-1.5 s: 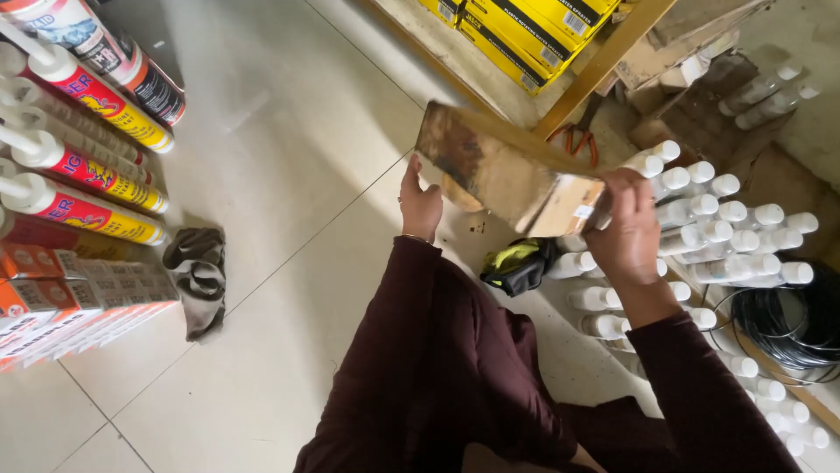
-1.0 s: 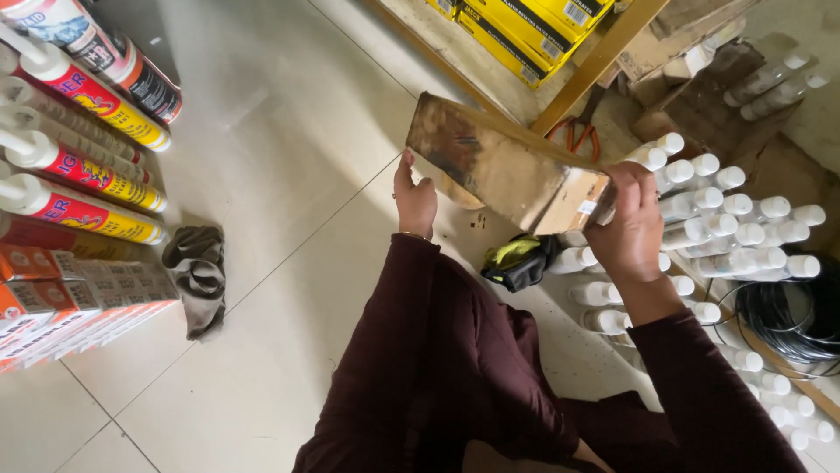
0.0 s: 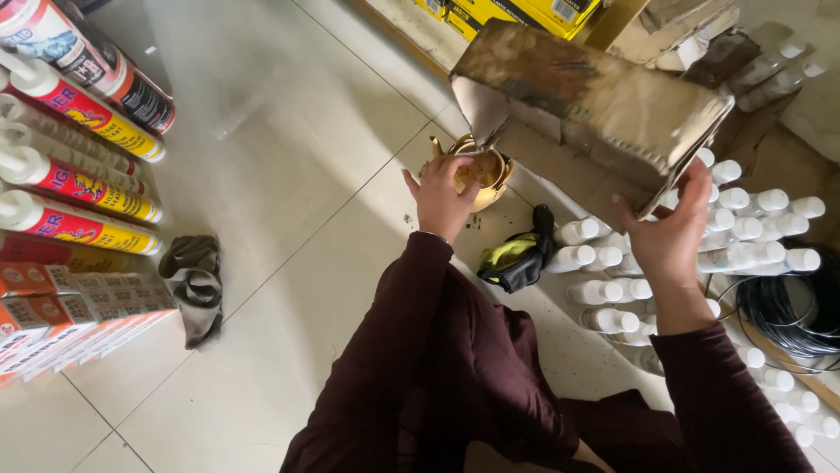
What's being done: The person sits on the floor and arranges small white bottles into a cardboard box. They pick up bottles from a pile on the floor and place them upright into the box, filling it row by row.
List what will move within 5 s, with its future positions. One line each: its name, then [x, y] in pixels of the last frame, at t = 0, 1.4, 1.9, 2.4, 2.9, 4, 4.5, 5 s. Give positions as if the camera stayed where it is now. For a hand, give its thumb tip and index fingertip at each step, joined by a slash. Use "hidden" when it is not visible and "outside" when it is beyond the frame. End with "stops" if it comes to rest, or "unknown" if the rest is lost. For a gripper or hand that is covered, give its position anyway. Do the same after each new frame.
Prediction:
shallow cardboard box: [588, 116] [642, 131] [574, 133] [591, 187] [589, 221] [599, 322] [648, 430] [519, 378]
small white bottle: hidden hidden hidden [638, 315] [623, 321] outside [612, 413] [505, 338]
left hand: [475, 181]/[473, 169] [539, 199]/[516, 167] [528, 204]/[498, 170] [530, 249]/[511, 221] [536, 265]/[512, 236] [510, 349]/[521, 332] [552, 390]/[529, 352] [489, 347]/[449, 314]
right hand: [616, 201]/[685, 160] [632, 222]/[650, 199] [646, 238]/[623, 214] [727, 279]/[722, 288] [626, 331]/[630, 311] outside [579, 349]/[592, 330] [493, 315]/[495, 297]

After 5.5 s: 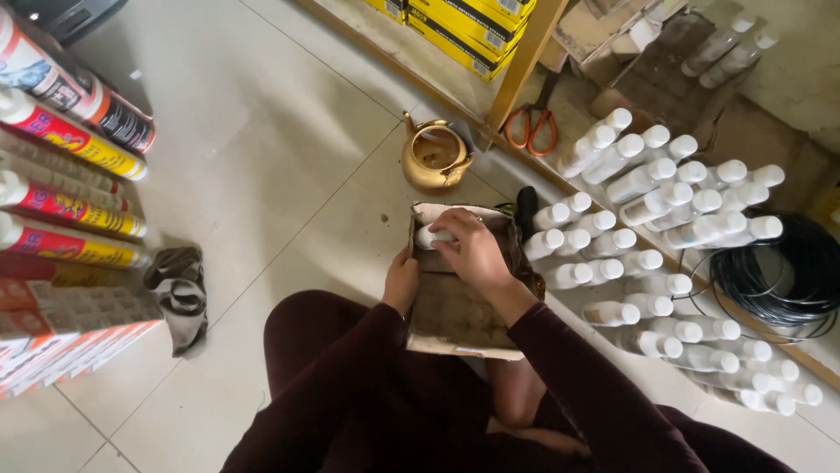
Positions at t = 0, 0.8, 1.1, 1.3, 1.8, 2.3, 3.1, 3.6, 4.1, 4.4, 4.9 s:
shallow cardboard box: [466, 286] [465, 246] [459, 240] [459, 242] [461, 236] [459, 242] stops
green and black cloth: [525, 210] [514, 211] [509, 199] [529, 159] [400, 144] [324, 202] stops
small white bottle: [430, 236] [407, 186] stops
small white bottle: hidden hidden hidden hidden [531, 224] [535, 239] [444, 194] [436, 192] stops
small white bottle: hidden hidden hidden hidden hidden hidden [546, 209] [546, 209] [548, 205] [489, 185] [461, 189]
left hand: [413, 258]/[405, 247] [400, 247]/[396, 230] [394, 250]/[390, 232] [397, 248]/[395, 229] [411, 187]/[414, 166] [416, 234]/[389, 218] [402, 231]/[398, 202] [405, 234]/[402, 203] [416, 236]/[407, 210] [422, 230]/[414, 206] [418, 223]/[412, 203]
right hand: [434, 246]/[434, 231] [525, 203]/[523, 204] [525, 185]/[521, 182] [552, 153]/[550, 133] [452, 163]/[442, 126] [551, 243]/[538, 229] [456, 196]/[450, 177] [447, 190]/[453, 158] [552, 209]/[558, 185] [509, 191]/[501, 163] [476, 181]/[490, 154]

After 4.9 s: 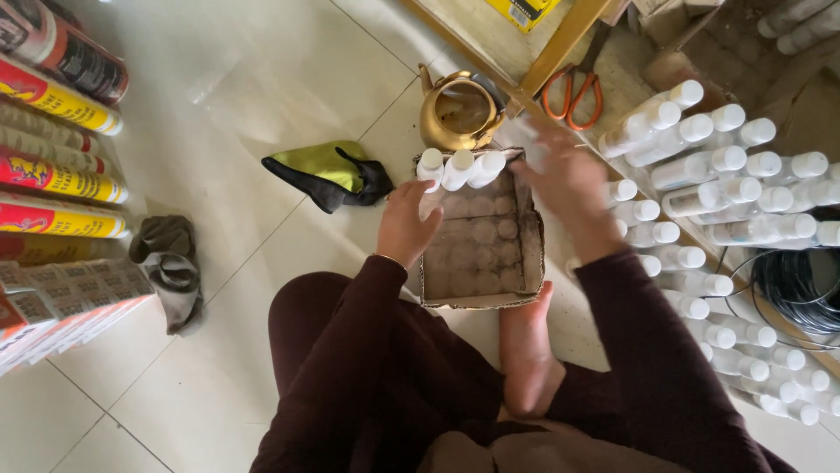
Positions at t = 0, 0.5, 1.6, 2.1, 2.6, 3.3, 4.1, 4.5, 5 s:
small white bottle: [617, 192] [595, 184] [520, 167] stops
small white bottle: [597, 269] [597, 269] [594, 274] [451, 212] [434, 198] stops
small white bottle: hidden [599, 232] [599, 232] [599, 232] [595, 235] [458, 199] stops
small white bottle: hidden hidden [632, 215] [632, 215] [632, 215] [632, 215] [598, 214] [487, 202] [489, 194]
left hand: [438, 208]/[432, 184] [445, 216]/[441, 190] [511, 271]/[514, 261] [468, 223]/[456, 193] [443, 209]/[426, 183] [444, 207]/[425, 184] [453, 219]/[433, 184] [465, 216]/[453, 187] [464, 217]/[457, 189]
right hand: [510, 163]/[528, 131] [600, 193]/[602, 166] [591, 284]/[600, 267] [488, 252]/[496, 215] [602, 246]/[615, 226] [461, 207]/[460, 181] [605, 222]/[604, 195] [489, 209]/[485, 188] [609, 236]/[621, 212]

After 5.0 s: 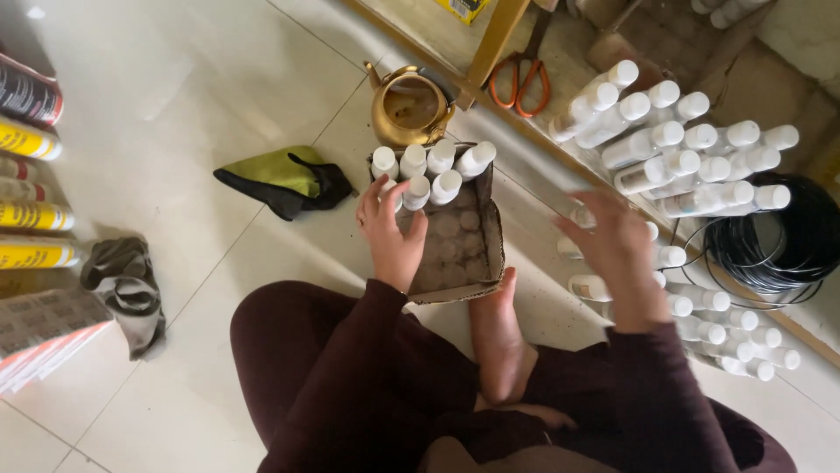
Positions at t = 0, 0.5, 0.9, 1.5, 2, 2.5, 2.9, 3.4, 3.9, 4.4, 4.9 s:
small white bottle: [577, 247] [512, 205] [469, 183] [483, 185] stops
small white bottle: [601, 213] [601, 213] [601, 213] [594, 216] [435, 222] [400, 227] stops
small white bottle: hidden hidden hidden [602, 290] [602, 290] [602, 290] [602, 290] [609, 287] [526, 276] [437, 228] [432, 224]
small white bottle: hidden hidden hidden hidden [641, 280] [641, 280] [641, 280] [655, 278] [616, 276] [467, 225] [453, 218]
left hand: [420, 212]/[409, 185] [416, 209]/[401, 180] [422, 209]/[408, 181] [408, 223]/[394, 197] [407, 233]/[402, 203] [402, 240]/[386, 194] [558, 306]/[572, 277] [621, 304]/[626, 277] [553, 289]/[547, 260] [449, 241]/[439, 217] [448, 233]/[442, 206]
right hand: [561, 217]/[571, 193] [531, 207]/[529, 179] [475, 189]/[466, 166] [594, 223]/[595, 202] [452, 225]/[438, 200] [452, 237]/[444, 216] [671, 290]/[671, 285] [665, 293]/[678, 271] [632, 290]/[641, 275] [470, 236]/[467, 220] [496, 232]/[496, 209]

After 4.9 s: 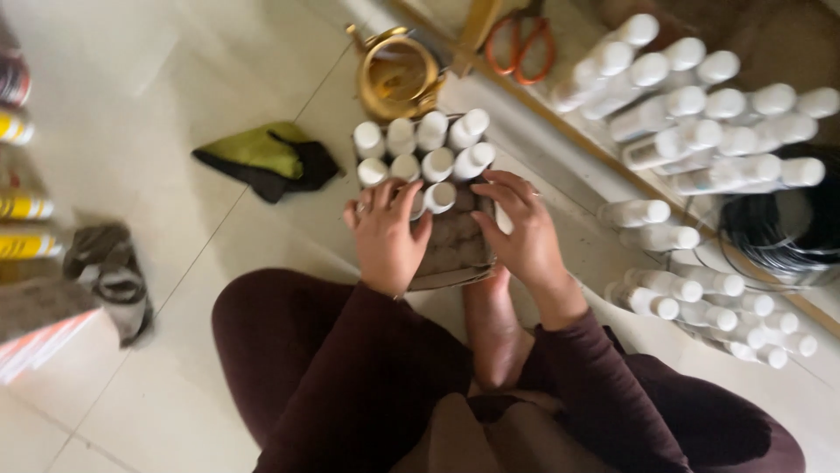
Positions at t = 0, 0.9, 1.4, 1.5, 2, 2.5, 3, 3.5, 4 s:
small white bottle: [634, 213] [628, 223] [551, 229] [491, 230] [446, 216] [385, 236] stops
small white bottle: [660, 238] [657, 235] [587, 232] [537, 228] [472, 198] stops
small white bottle: hidden hidden hidden hidden [638, 301] [638, 301] [638, 301] [647, 290] [569, 281]
left hand: [426, 214]/[418, 185] [632, 226]/[648, 207] [558, 249]/[572, 215] [503, 247]/[510, 212] [452, 230]/[449, 200] [393, 247]/[386, 224] [507, 271]/[514, 241] [652, 322]/[665, 301] [587, 302]/[586, 276]
right hand: [476, 214]/[475, 189] [668, 250]/[680, 227] [609, 253]/[617, 230] [564, 249]/[570, 226] [478, 213]/[469, 194] [538, 230]/[537, 207] [708, 301]/[719, 279] [687, 311]/[693, 276] [684, 305]/[697, 284]

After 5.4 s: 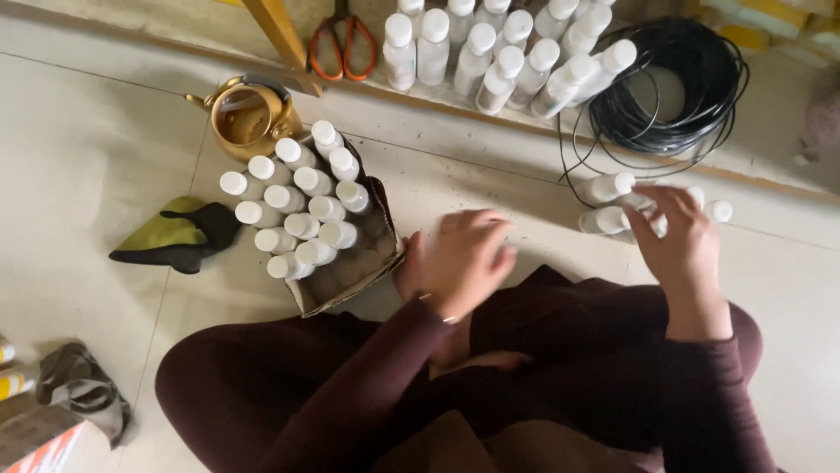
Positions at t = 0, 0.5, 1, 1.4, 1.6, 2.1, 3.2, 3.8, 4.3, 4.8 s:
small white bottle: [608, 188] [612, 193] [498, 226] [317, 278] [315, 276] [309, 280] [301, 292] [301, 292] [301, 292] hidden
small white bottle: [604, 221] [621, 220] [561, 221] [371, 235] [367, 226] [357, 217] stops
pair of small white bottles: hidden hidden hidden [643, 211] [643, 211] [643, 211] [643, 211] [636, 210] [487, 258] [332, 276]
small white bottle: hidden hidden hidden hidden hidden hidden [703, 198] [685, 195] [643, 197] [376, 248]
left hand: [509, 243]/[512, 228] [601, 204]/[614, 183] [501, 242]/[491, 209] [329, 285]/[312, 264] [321, 284]/[306, 266] [310, 288]/[291, 273] [663, 241]/[702, 191] [635, 235]/[641, 210] [491, 281]/[475, 248] [336, 276]/[308, 262]
right hand: [629, 211]/[634, 190] [613, 233]/[617, 208] [573, 232]/[582, 206] [376, 242]/[367, 223] [362, 234]/[348, 221] [365, 242]/[352, 222] [678, 241]/[737, 177] [673, 213]/[690, 182] [646, 209]/[671, 191] [382, 250]/[395, 219]

